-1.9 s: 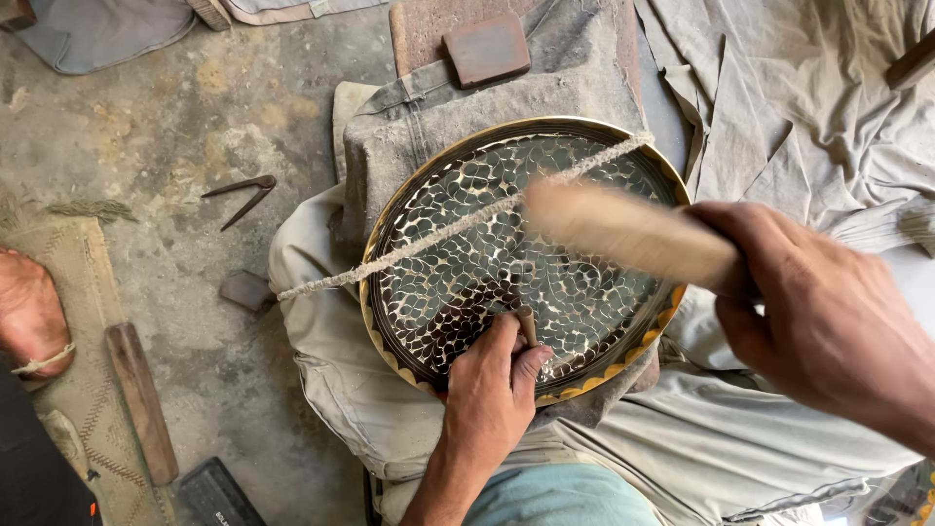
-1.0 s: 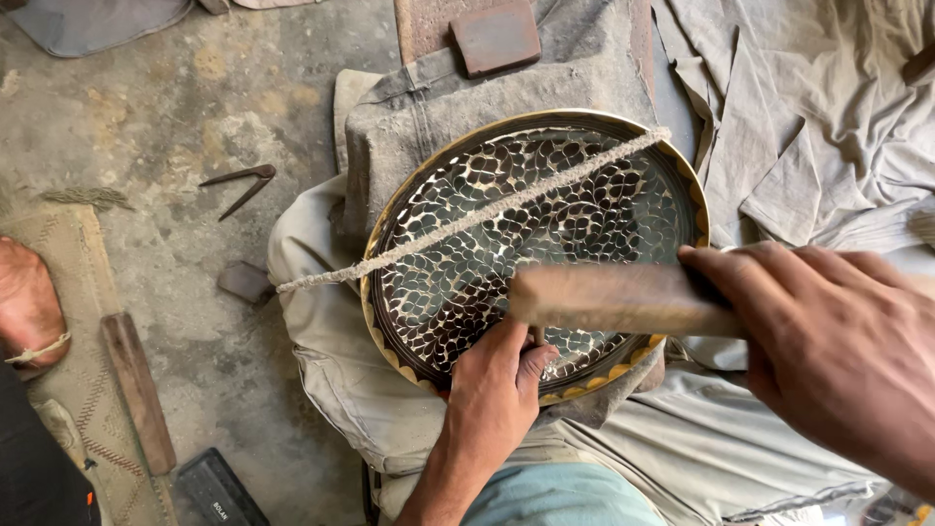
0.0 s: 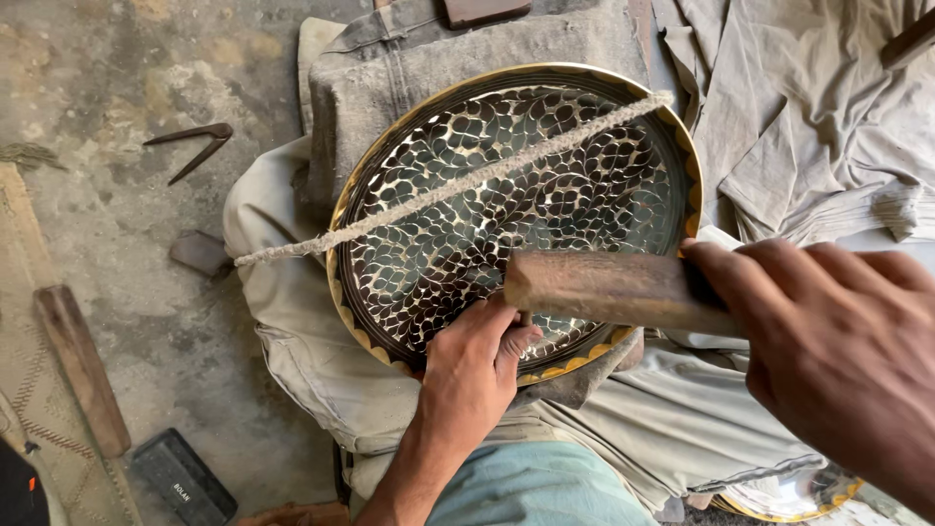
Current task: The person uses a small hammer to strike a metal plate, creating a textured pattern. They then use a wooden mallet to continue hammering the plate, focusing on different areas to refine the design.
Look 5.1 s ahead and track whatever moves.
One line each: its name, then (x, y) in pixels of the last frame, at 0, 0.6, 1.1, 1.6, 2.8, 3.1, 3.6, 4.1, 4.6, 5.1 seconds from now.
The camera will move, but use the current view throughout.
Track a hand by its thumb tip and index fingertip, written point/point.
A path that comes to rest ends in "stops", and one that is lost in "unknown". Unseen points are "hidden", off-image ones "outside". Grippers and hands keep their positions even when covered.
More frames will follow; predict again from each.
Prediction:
flat wooden mallet stick: (665, 294) (729, 262) (691, 269) (662, 295) (817, 332) (794, 319) (746, 279) (715, 255) (685, 258) (696, 294)
small engraving chisel: (526, 319) (532, 303) (528, 304) (526, 311) (355, 365) (425, 329) (525, 276) (529, 284) stops
left hand: (539, 329)/(530, 300) (541, 333)/(531, 298) (542, 335)/(527, 301) (534, 332)/(522, 311) (381, 373)/(361, 347) (451, 344)/(433, 302) (537, 302)/(534, 255) (539, 309)/(539, 270) (540, 310)/(539, 277) (540, 313)/(545, 277)
right hand: (743, 314)/(705, 239) (782, 314)/(784, 223) (732, 315)/(714, 240) (726, 326)/(704, 264) (759, 344)/(774, 344) (741, 336)/(760, 340) (710, 319)/(760, 273) (686, 305)/(714, 245) (716, 310)/(720, 238) (715, 314)/(712, 262)

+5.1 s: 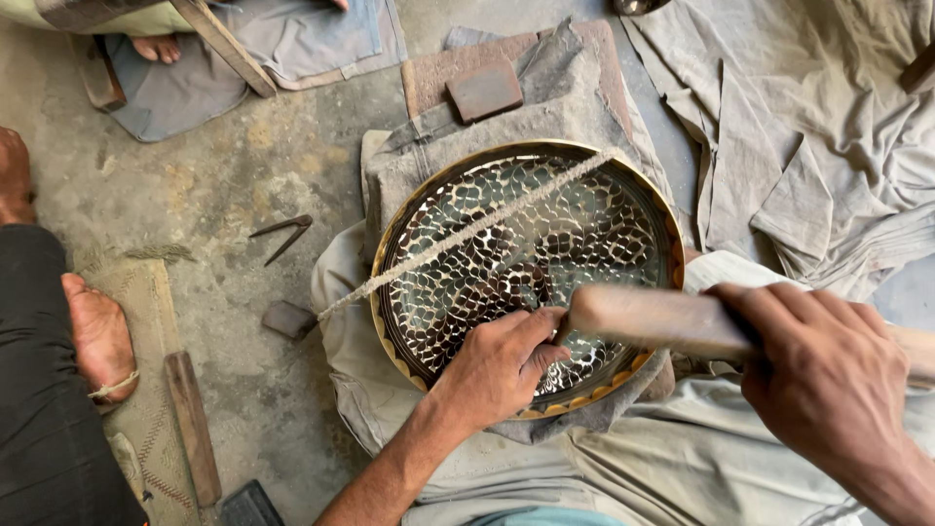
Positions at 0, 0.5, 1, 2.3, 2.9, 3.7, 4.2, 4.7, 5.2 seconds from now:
flat wooden mallet stick: (723, 327) (724, 315) (736, 327) (710, 315) (688, 317) (703, 307) (687, 302) (699, 325) (694, 328)
small engraving chisel: (561, 329) (569, 334) (575, 331) (533, 329) (540, 341) (545, 330) (549, 330) stops
left hand: (567, 355)/(568, 321) (569, 358)/(569, 328) (572, 357)/(579, 321) (547, 343)/(535, 319) (553, 346)/(544, 318) (555, 348)/(547, 316) (561, 348)/(555, 315) (558, 348)/(557, 310) (560, 344)/(557, 307)
right hand: (748, 347)/(731, 294) (740, 370)/(743, 294) (744, 380)/(759, 304) (767, 349)/(749, 275) (742, 342)/(721, 279) (731, 331)/(713, 276) (734, 347)/(715, 272) (757, 349)/(731, 288) (760, 347)/(727, 290)

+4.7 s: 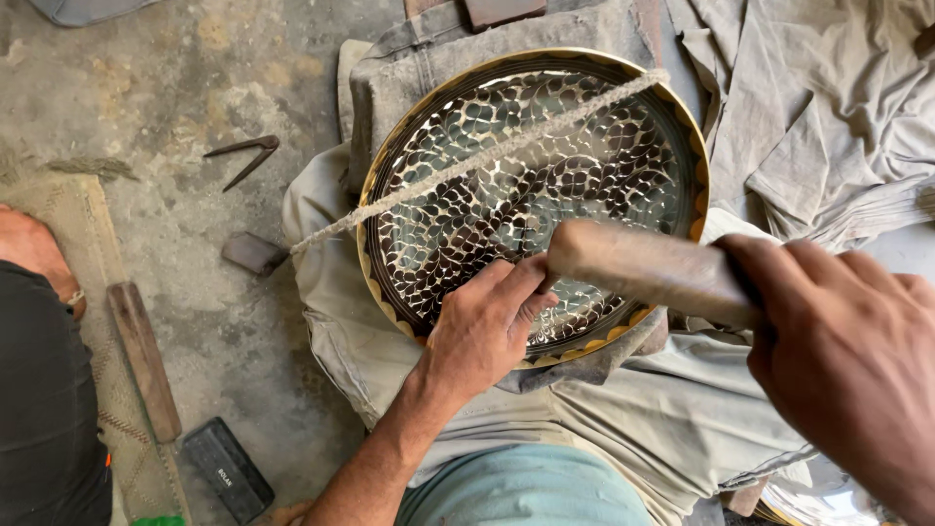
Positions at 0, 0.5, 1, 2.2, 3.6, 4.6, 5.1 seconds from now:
flat wooden mallet stick: (701, 282) (698, 285) (679, 213) (685, 251) (635, 265) (634, 280) (640, 287)
small engraving chisel: (545, 285) (547, 285) (500, 286) (501, 289) (487, 305) hidden hidden
left hand: (553, 298)/(557, 257) (555, 294)/(556, 255) (526, 289)/(504, 282) (520, 293)/(503, 272) (513, 299)/(498, 278) stops
right hand: (758, 310)/(742, 246) (764, 308)/(741, 247) (723, 259)/(725, 178) (750, 270)/(722, 205) (699, 284)/(664, 205) (713, 306)/(695, 248) (702, 321)/(683, 233)

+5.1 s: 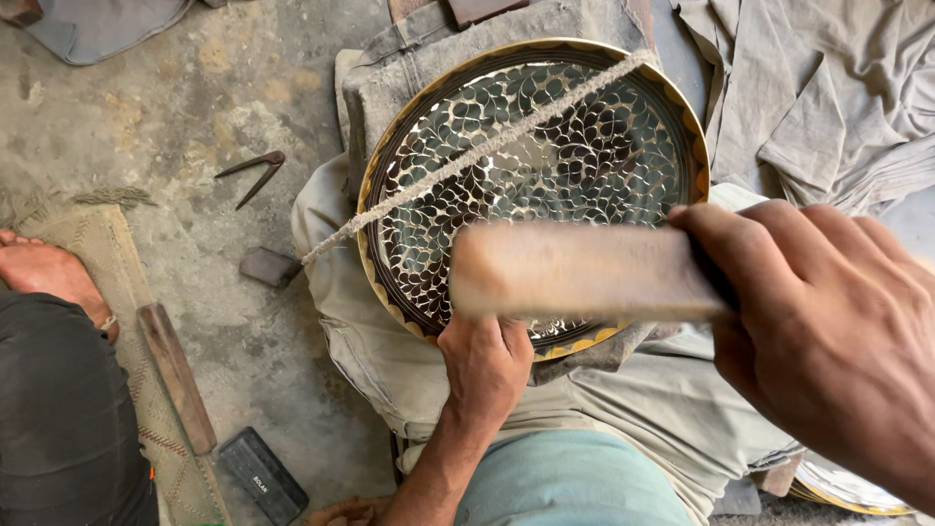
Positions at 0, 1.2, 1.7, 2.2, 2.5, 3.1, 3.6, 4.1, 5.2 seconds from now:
flat wooden mallet stick: (650, 273) (631, 222) (671, 263) (690, 223) (651, 184) (653, 230) (640, 219) (643, 255) (648, 264)
small engraving chisel: hidden (485, 287) (481, 286) (505, 279) (501, 274) (500, 281) (500, 281) hidden hidden
left hand: (519, 296)/(509, 280) (513, 289)/(492, 288) (513, 290)/(489, 268) (526, 285)/(505, 270) (520, 280)/(501, 265) (521, 286)/(507, 281) (518, 288)/(501, 272) (516, 291)/(501, 267) (523, 293)/(509, 267)
right hand: (718, 304)/(690, 215) (697, 251)/(646, 171) (751, 278)/(684, 196) (776, 261)/(715, 170) (693, 271)/(709, 148) (722, 268)/(698, 170) (700, 267)/(693, 159) (691, 284)/(659, 180) (738, 278)/(676, 207)

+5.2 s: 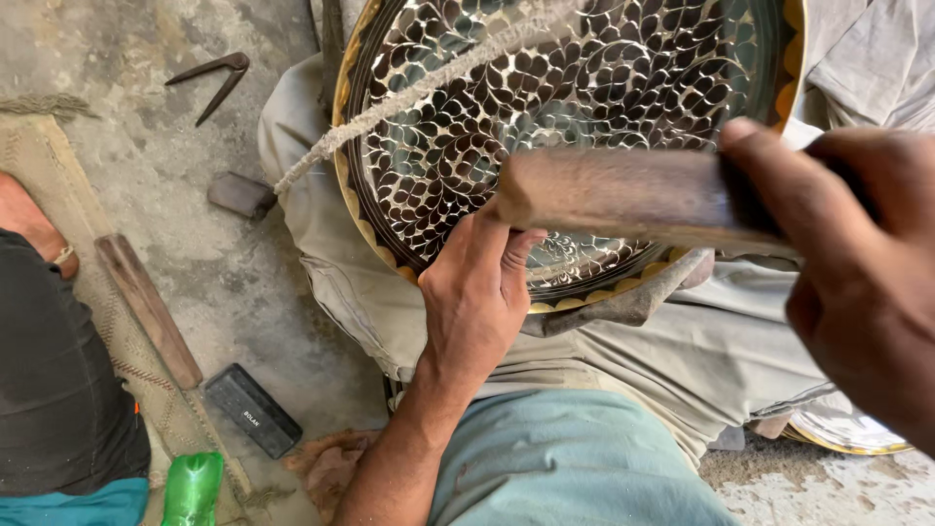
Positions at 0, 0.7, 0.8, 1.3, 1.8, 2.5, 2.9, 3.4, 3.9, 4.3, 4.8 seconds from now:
flat wooden mallet stick: (701, 199) (679, 138) (705, 168) (758, 150) (822, 87) (737, 115) (749, 154) (751, 152) (756, 144) (712, 187) (760, 202)
small engraving chisel: hidden (495, 229) (491, 234) (526, 209) (521, 209) (526, 210) (525, 209) (522, 210) (530, 204) (514, 212) (462, 216)
left hand: (538, 230)/(523, 198) (524, 231)/(498, 219) (521, 232)/(494, 216) (542, 225)/(527, 188) (539, 226)/(526, 188) (537, 227)/(525, 190) (537, 230)/(525, 183) (533, 227)/(522, 183) (535, 224)/(532, 176) (530, 220)/(521, 189) (492, 217)/(476, 208)
right hand: (814, 219)/(757, 123) (795, 212)/(756, 123) (847, 207)/(766, 96) (864, 190)/(803, 82) (841, 203)/(780, 92) (823, 207)/(768, 110) (771, 206)/(772, 64) (775, 216)/(805, 83) (765, 230)/(815, 97) (806, 215)/(766, 109) (856, 227)/(816, 124)

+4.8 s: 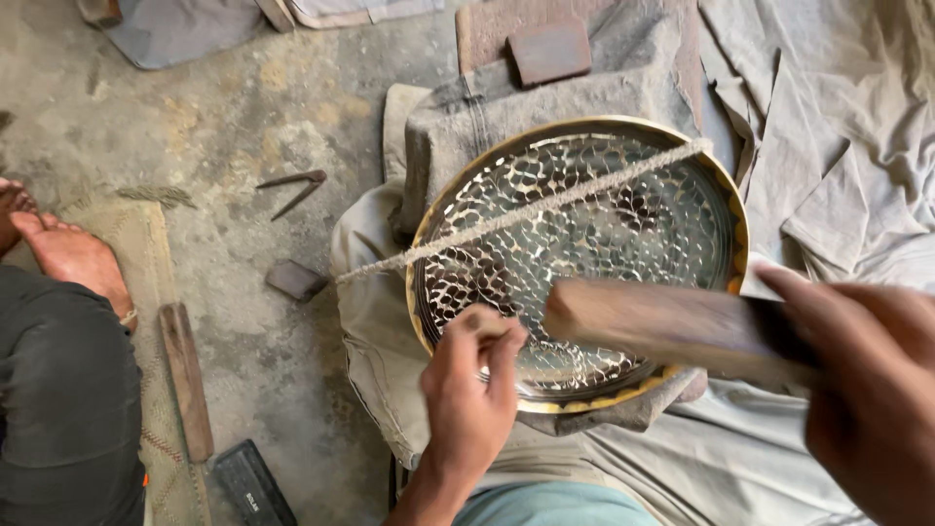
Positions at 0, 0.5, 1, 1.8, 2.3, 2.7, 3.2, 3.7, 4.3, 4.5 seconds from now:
flat wooden mallet stick: (738, 335) (906, 442) (929, 399) outside (715, 275) (709, 292) (701, 278) (721, 287) (758, 271) (772, 297)
small engraving chisel: (494, 324) (386, 391) (374, 408) (533, 315) (523, 337) (536, 335) (552, 333) (563, 332) (578, 330) (585, 332)
left hand: (518, 327)/(505, 319) (411, 391)/(388, 377) (396, 407)/(370, 392) (556, 323)/(539, 316) (553, 335)/(534, 336) (558, 340)/(540, 324) (571, 341)/(553, 329) (580, 347)/(562, 331) (583, 351)/(582, 318) (590, 357)/(586, 324)
right hand: (819, 362)/(770, 280) (867, 417)/(872, 417) (874, 397)/(867, 383) (841, 360)/(874, 349) (712, 271)/(701, 217) (729, 277)/(693, 221) (750, 288)/(724, 227) (762, 300)/(750, 247) (776, 334)/(779, 274) (788, 358)/(780, 296)

